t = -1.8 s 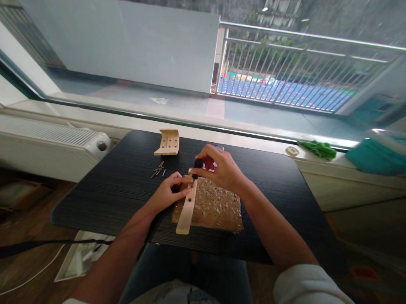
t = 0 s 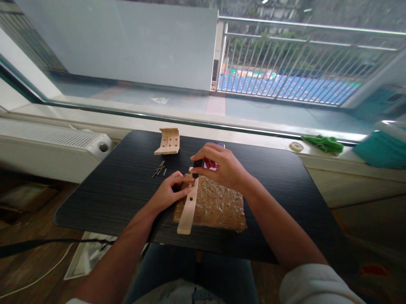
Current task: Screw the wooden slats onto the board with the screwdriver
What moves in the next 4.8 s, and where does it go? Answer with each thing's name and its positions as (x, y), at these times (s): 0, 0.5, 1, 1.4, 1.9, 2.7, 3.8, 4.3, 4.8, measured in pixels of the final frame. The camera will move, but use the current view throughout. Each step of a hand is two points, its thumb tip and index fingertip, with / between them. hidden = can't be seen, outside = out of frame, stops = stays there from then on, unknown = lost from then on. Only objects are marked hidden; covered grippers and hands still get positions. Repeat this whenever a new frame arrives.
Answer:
right hand: (192, 170)/(190, 162) (197, 169)/(189, 162) (193, 170)/(194, 162) (192, 169)/(198, 162) (191, 170)/(192, 162) (193, 171)/(193, 163) (193, 172)/(194, 169) (194, 173)/(194, 172) (193, 170)/(185, 165)

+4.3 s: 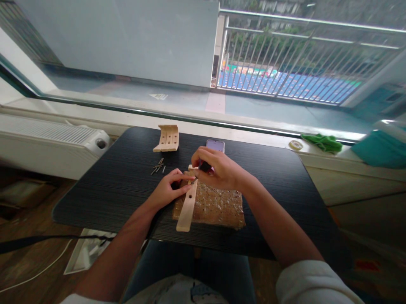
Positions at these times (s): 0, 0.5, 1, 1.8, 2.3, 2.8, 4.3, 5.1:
short black screwdriver: (203, 168) (193, 167) stops
right hand: (194, 171)/(193, 170) (192, 168)/(184, 162) (194, 168)/(185, 161) (188, 170)/(187, 163) (197, 168)/(187, 160) (191, 169)/(189, 159) stops

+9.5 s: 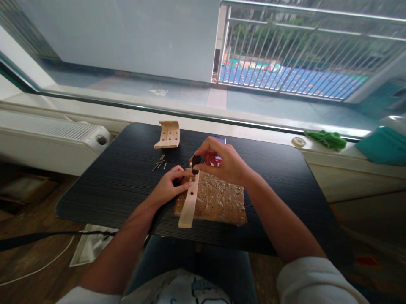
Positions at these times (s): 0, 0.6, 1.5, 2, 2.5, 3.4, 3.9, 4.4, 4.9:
right hand: (195, 167)/(196, 157) (190, 167)/(195, 160) (196, 166)/(185, 160) (191, 168)/(195, 159) (191, 166)/(192, 159) (196, 166)/(186, 155) (192, 168)/(198, 158) (194, 166)/(193, 158) (197, 166)/(185, 156)

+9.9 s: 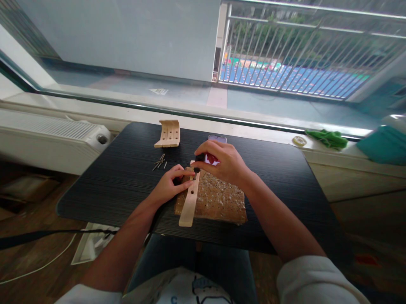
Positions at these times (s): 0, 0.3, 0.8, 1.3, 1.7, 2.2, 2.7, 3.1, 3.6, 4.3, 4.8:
right hand: (192, 164)/(194, 157) (200, 163)/(192, 157) (199, 164)/(193, 157) (192, 165)/(195, 159) (193, 167)/(191, 158) (199, 163)/(190, 156) (193, 166)/(192, 157) (193, 164)/(191, 158) (198, 164)/(187, 155) (193, 165)/(192, 156) (198, 164)/(190, 157)

